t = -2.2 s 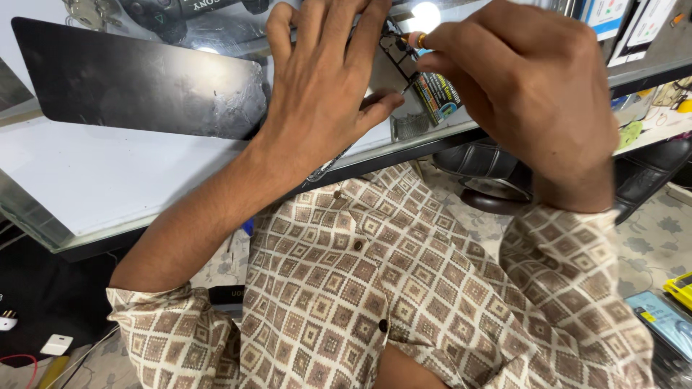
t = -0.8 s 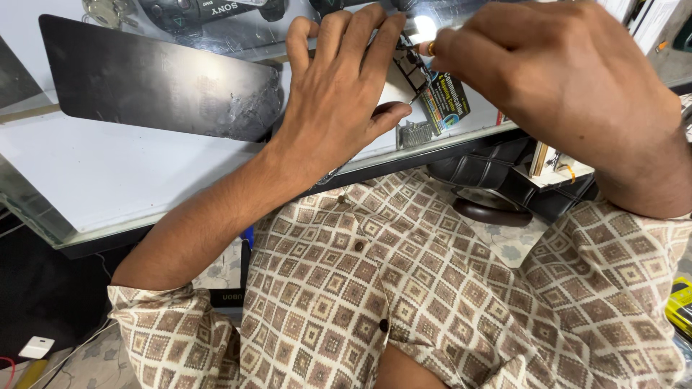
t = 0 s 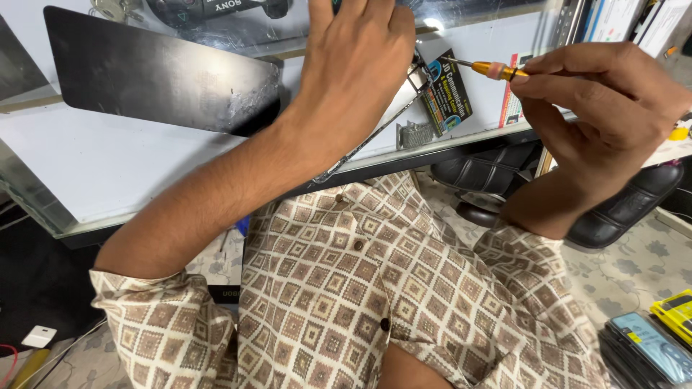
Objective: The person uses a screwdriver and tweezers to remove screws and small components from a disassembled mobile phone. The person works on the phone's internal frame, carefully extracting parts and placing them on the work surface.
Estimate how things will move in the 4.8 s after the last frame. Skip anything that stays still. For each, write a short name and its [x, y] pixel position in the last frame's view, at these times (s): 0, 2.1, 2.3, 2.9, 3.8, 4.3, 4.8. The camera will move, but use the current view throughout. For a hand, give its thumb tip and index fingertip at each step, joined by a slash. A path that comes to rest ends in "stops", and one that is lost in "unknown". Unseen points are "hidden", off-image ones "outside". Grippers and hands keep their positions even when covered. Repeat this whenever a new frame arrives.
gold precision screwdriver: [510, 73] [483, 16] [488, 32] [487, 82] [486, 86] [482, 103] [467, 89]
disassembled phone frame: [362, 106] [362, 106] [362, 106] [388, 95] stops
right hand: [520, 81]/[524, 75] [468, 20]/[485, 9] [474, 37]/[496, 28] [484, 87]/[492, 79] [480, 109]/[482, 74] [484, 112]/[483, 84] [485, 118]/[481, 94]

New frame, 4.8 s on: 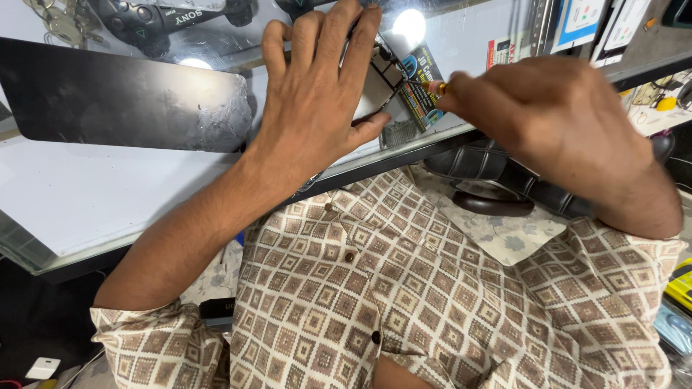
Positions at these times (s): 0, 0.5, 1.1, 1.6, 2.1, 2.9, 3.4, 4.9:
gold precision screwdriver: [441, 89] [514, 117] [470, 93] [467, 91] [451, 94] [440, 88] [437, 86] [435, 85]
disassembled phone frame: [357, 99] [353, 101] [327, 99] stops
left hand: [378, 120]/[361, 20] [388, 126]/[376, 28] [392, 95]/[396, 82] [396, 96]/[398, 87] [398, 105]/[394, 95] [396, 102]/[402, 88] [400, 104]/[401, 88] [401, 102]/[399, 86]
right hand: [461, 118]/[456, 93] [492, 128]/[493, 119] [481, 103]/[485, 95] [479, 99]/[484, 92] [464, 110]/[464, 95] [454, 111]/[449, 89] [455, 110]/[444, 86] [459, 108]/[449, 87]

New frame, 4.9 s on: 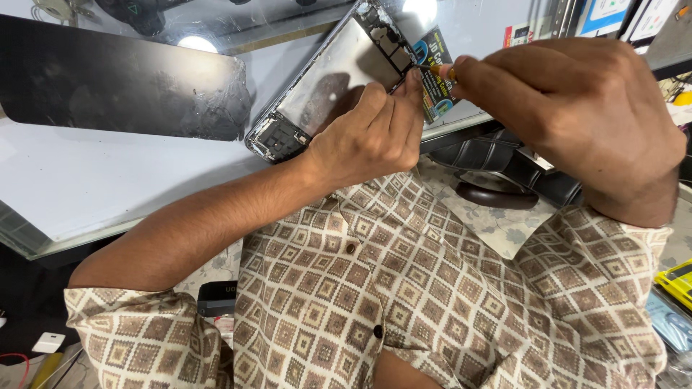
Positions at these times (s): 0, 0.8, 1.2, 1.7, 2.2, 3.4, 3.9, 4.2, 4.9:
gold precision screwdriver: [448, 72] [527, 64] [514, 86] [520, 90] [524, 91] [523, 91] [517, 89] stops
disassembled phone frame: [332, 82] [328, 90] [343, 91] [340, 89] [332, 91] [341, 94] [338, 94] [334, 97] [333, 100]
left hand: [410, 89]/[408, 73] [396, 68]/[404, 62] [413, 59]/[402, 68] [412, 57]/[398, 71] [403, 62]/[383, 55] [395, 5]/[374, 31] [407, 30]/[395, 45] [386, 59]/[375, 63] [393, 59]/[381, 38]
right hand: [472, 98]/[463, 74] [523, 75]/[525, 67] [508, 92]/[511, 90] [513, 98]/[519, 94] [524, 98]/[528, 95] [517, 97]/[525, 97] [512, 95]/[521, 93] stops

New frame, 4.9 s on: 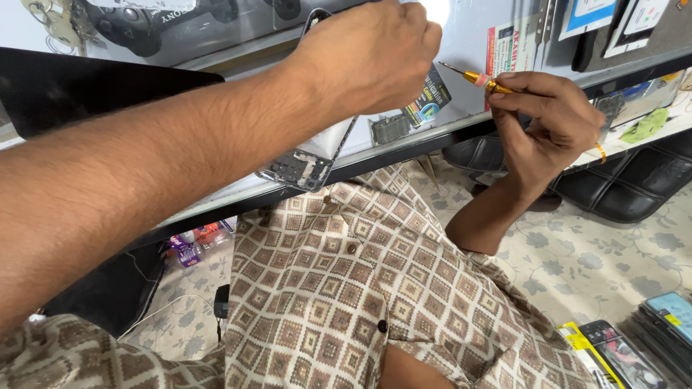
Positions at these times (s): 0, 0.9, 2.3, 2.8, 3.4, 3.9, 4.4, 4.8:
gold precision screwdriver: [496, 88] [493, 80] [407, 161] [459, 153] [459, 84] [427, 86] [390, 86] [410, 88]
disassembled phone frame: [322, 108] [329, 114] [331, 121] [331, 118] [334, 117] [330, 109] stops
left hand: [375, 66]/[362, 47] [377, 47]/[385, 33] [366, 47]/[355, 32] unknown
right hand: [494, 95]/[502, 92] [491, 86]/[506, 82] [402, 146]/[412, 148] [464, 171]/[434, 144] [464, 85]/[475, 84] [441, 77]/[429, 86] [423, 113]/[407, 85] [440, 97]/[434, 73]

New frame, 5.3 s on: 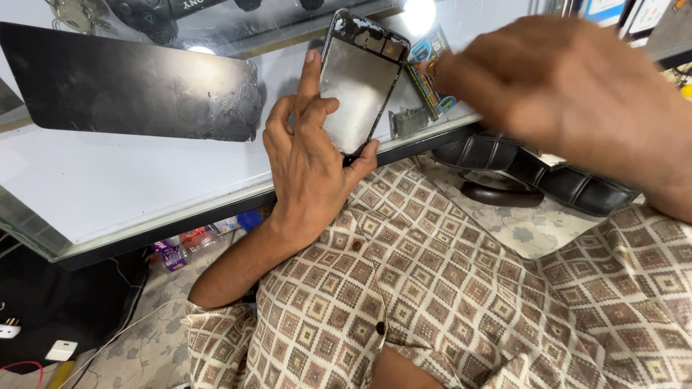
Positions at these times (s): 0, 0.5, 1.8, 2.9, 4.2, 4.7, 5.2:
gold precision screwdriver: [430, 67] [459, 70] [316, 51] [300, 84] [282, 76] [292, 76] [293, 77]
metal tweezers: hidden hidden hidden [533, 59] [477, 50] hidden hidden
left hand: [372, 144]/[329, 103] [372, 145]/[331, 104] [319, 94]/[299, 71] [307, 106]/[285, 91] [298, 103]/[276, 91] [296, 101]/[272, 89] [292, 103]/[269, 90]

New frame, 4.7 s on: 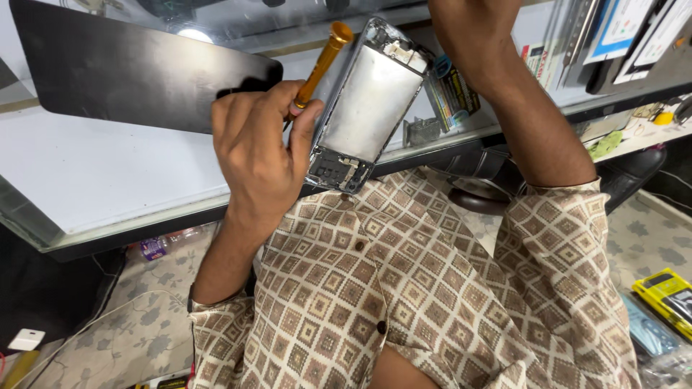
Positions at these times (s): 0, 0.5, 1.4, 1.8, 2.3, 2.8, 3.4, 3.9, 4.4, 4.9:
gold precision screwdriver: [317, 76] [318, 77] [382, 152] [382, 156] [422, 158] [522, 79] [504, 52] [462, 80] [413, 101] [512, 90]
disassembled phone frame: [368, 106] [368, 106] [364, 121] [357, 121] [334, 88] [346, 68] [348, 83] [350, 81] [348, 73] [357, 71]
metal tweezers: hidden hidden [507, 109] [504, 125] [517, 92] stops
left hand: [318, 101]/[296, 87] [314, 103]/[293, 88] [354, 186]/[348, 161] [352, 187]/[344, 170] [385, 158]/[383, 134] [347, 135]/[361, 38] [347, 150]/[365, 40] [314, 154]/[336, 40] [286, 148]/[307, 39] [273, 137]/[314, 30]

